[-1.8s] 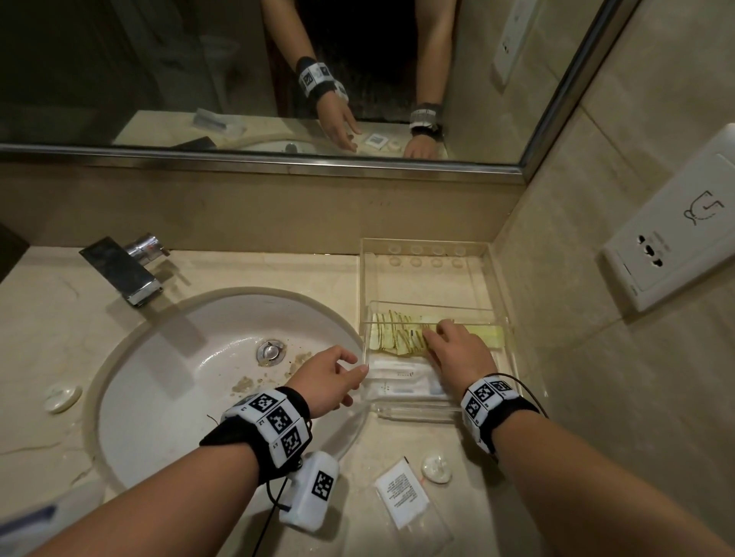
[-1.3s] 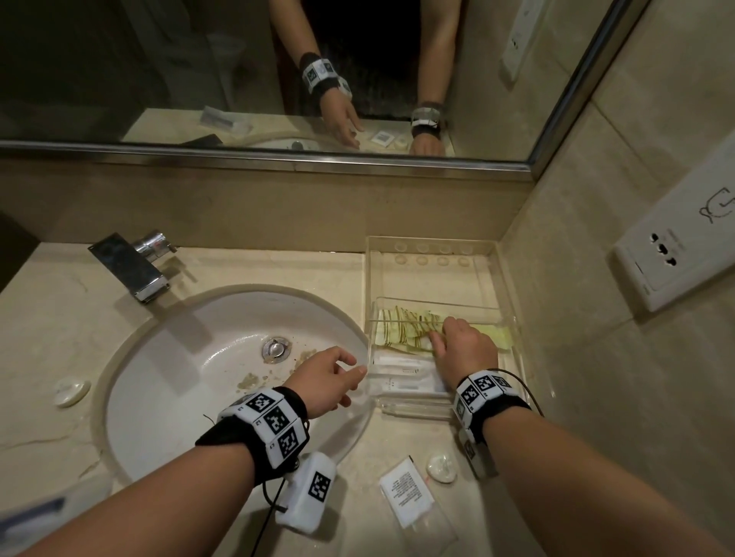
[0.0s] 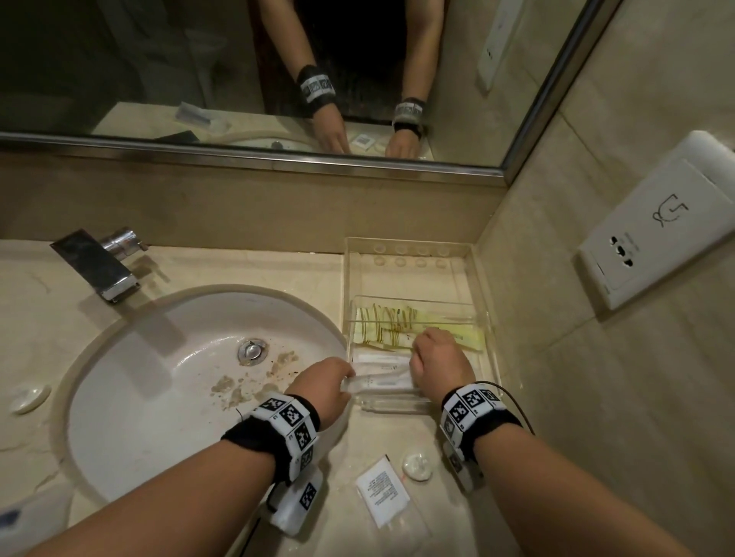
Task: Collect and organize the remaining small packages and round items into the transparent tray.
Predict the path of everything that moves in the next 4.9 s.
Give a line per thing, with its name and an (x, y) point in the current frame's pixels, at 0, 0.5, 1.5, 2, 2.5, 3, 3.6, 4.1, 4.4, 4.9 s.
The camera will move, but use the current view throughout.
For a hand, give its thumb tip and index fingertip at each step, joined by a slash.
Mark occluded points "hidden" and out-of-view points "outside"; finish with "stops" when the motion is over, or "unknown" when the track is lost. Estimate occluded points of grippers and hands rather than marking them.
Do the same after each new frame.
frosted packet with dark item: (29, 519) (29, 519) (29, 519) (29, 519) (29, 519) outside (48, 513) (318, 438) (428, 364) (426, 349)
left hand: (349, 385)/(354, 370) (354, 374)/(355, 371) (333, 359)/(324, 339) (171, 389)/(172, 391) outside outside (78, 493)/(66, 493) (316, 435)/(312, 413) (312, 399)/(307, 384) (297, 393)/(292, 385)
right hand: (418, 350)/(415, 352) (439, 343)/(438, 341) (389, 362)/(391, 360) (245, 386)/(258, 378) (42, 451)/(64, 433) outside (92, 512)/(98, 462) (357, 432)/(354, 423) (451, 363)/(445, 355) (453, 353)/(441, 333)

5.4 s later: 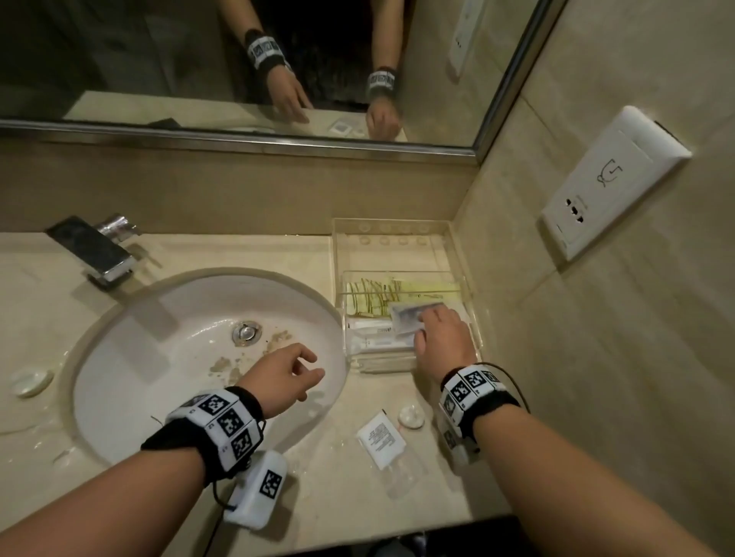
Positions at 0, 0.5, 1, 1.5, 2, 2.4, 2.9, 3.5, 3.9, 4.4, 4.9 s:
clear packet with white label: (385, 443) (378, 435) (375, 436) (422, 345) (413, 335) (394, 343) (363, 338) (365, 339) stops
left hand: (322, 367)/(318, 361) (342, 397)/(339, 388) (349, 403)/(346, 396) (349, 374)/(345, 369) (325, 369)/(319, 364) (318, 374)/(313, 371) (297, 379)/(293, 378) (297, 380)/(293, 378) (341, 378)/(336, 376) (356, 390)/(351, 387) (336, 391)/(333, 389)
right hand: (419, 328)/(416, 316) (370, 451)/(397, 429) (373, 454)/(400, 419) (436, 348)/(430, 342) (427, 335)/(411, 313) (398, 339)/(402, 327) (371, 335)/(373, 329) (386, 349)/(382, 353) (405, 372)/(411, 367) (408, 431)/(419, 391) (406, 426)/(416, 401)

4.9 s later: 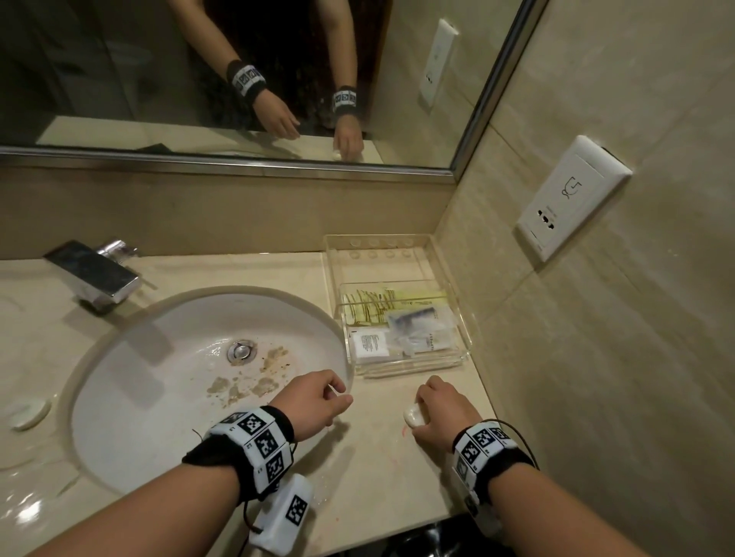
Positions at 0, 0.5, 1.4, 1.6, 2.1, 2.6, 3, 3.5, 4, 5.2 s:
round white wrapped soap: (416, 416) (445, 350) (422, 323) (424, 328) (429, 340) stops
round white wrapped soap: (29, 413) (29, 413) (29, 413) (29, 413) (29, 413) (30, 410) (27, 406) (154, 380) (349, 351) hidden
left hand: (350, 393)/(346, 392) (348, 388)/(345, 386) (307, 383)/(302, 384) (274, 385)/(269, 386) outside outside outside (67, 434)/(71, 432) (293, 385)/(289, 383) (287, 391)/(281, 390)
right hand: (412, 423)/(419, 400) (433, 359)/(449, 343) (410, 329)/(434, 317) (341, 317)/(364, 300) (39, 431)/(70, 389) (12, 409)/(16, 396) (8, 409)/(21, 399) (135, 398)/(147, 371) (338, 364)/(348, 345) (355, 334)/(365, 321)

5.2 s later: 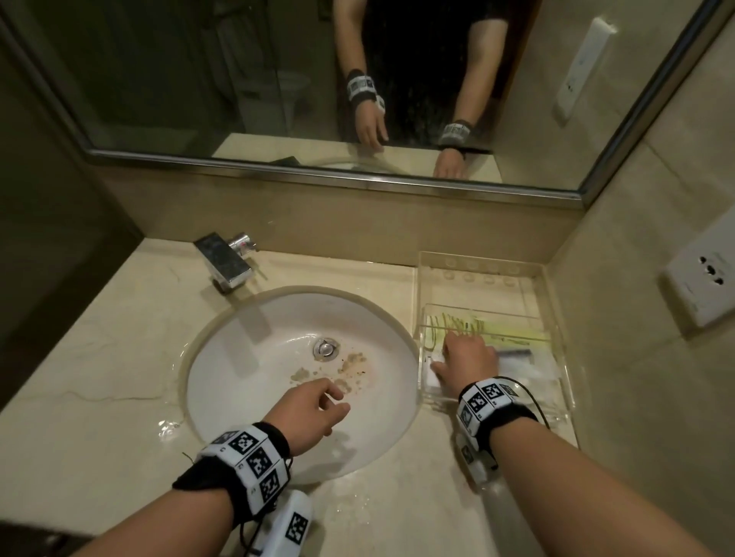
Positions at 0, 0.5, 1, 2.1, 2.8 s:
transparent plastic tray: (491, 362) (491, 362) (480, 365) (478, 354) (478, 348)
left hand: (347, 400)/(344, 398) (421, 402)/(410, 347) (432, 408)/(451, 319) (435, 389)/(444, 315) (453, 387)/(446, 316)
right hand: (430, 359)/(445, 348) (488, 419)/(508, 342) (508, 421)/(498, 329) (498, 401)/(504, 324) (513, 390)/(517, 320)

